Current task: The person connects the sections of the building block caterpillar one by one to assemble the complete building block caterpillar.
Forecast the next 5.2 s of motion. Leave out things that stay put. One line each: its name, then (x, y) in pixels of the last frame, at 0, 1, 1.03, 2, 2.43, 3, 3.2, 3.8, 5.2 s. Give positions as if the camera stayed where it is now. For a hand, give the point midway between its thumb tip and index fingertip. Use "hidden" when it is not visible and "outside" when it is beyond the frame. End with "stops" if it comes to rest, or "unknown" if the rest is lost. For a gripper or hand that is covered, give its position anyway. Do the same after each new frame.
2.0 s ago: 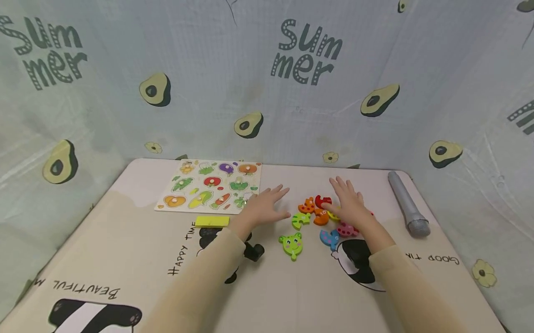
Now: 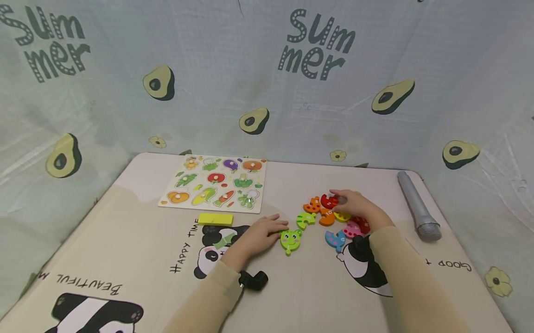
red caterpillar block: (329, 201) (331, 196) (332, 195) (297, 243) (289, 249) stops
right hand: (327, 200) (327, 198) (327, 197) (292, 241) (285, 247) (284, 251) stops

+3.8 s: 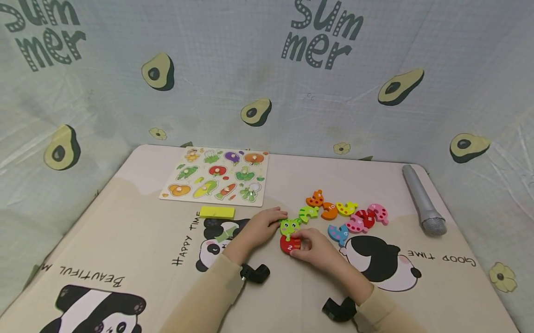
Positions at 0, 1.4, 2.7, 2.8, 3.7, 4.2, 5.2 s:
orange caterpillar block with red dots: (315, 199) (315, 199) (315, 200) (314, 200) (312, 200) (313, 200) (314, 216)
right hand: (286, 245) (287, 247) (313, 197) (313, 198) (313, 198) (311, 201) (308, 217)

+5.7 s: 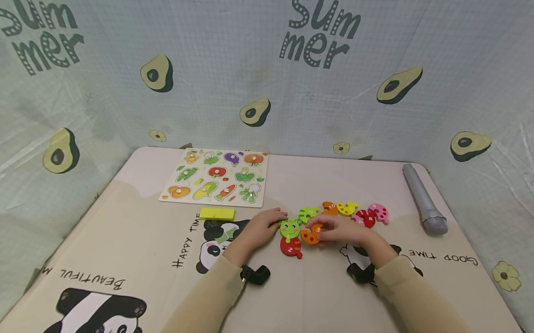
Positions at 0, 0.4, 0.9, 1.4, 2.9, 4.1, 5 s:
orange caterpillar block with red dots: (311, 234) (306, 250) (302, 255) stops
right hand: (307, 231) (303, 243) (300, 250) (300, 252) (361, 218) (349, 225) (349, 227)

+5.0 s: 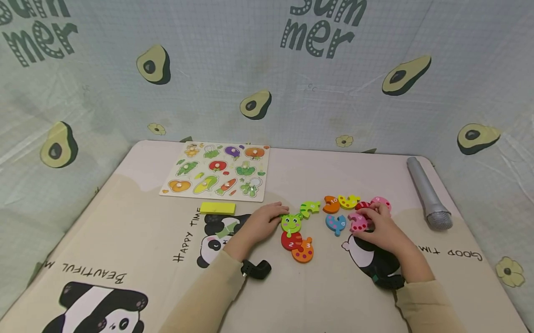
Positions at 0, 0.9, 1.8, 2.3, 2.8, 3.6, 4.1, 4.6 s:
pink caterpillar block with red dots: (359, 222) (332, 226) (315, 236) stops
right hand: (352, 222) (323, 224) (309, 235) (308, 237) (307, 238) (306, 241) (310, 231) (302, 210)

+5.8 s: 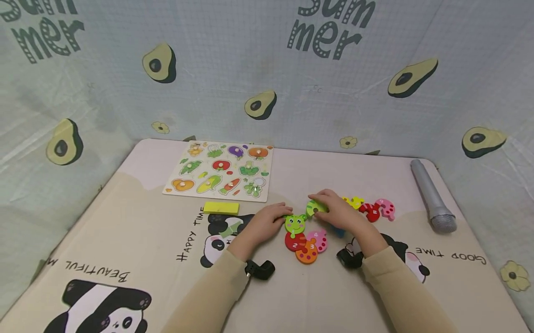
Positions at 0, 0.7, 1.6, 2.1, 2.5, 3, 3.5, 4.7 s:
light green striped caterpillar block: (315, 208) (332, 221) (328, 226) (327, 229) stops
blue caterpillar block: (339, 232) (339, 232) (339, 232) (339, 232) (339, 232) (339, 232) (339, 232) (340, 214)
right hand: (307, 206) (320, 222) (322, 226) (320, 230) (321, 229) (322, 232) (322, 231) (341, 217)

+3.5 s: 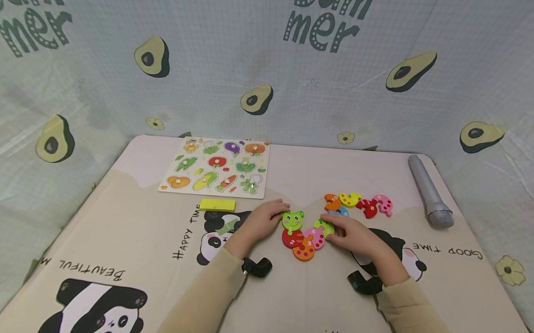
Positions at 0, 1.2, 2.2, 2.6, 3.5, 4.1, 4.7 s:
blue caterpillar block: (338, 212) (338, 216) (341, 217) (343, 219) (345, 234) (338, 237) (337, 238)
right hand: (319, 228) (338, 213) (338, 216) (335, 217) (333, 233) (328, 237) (328, 239)

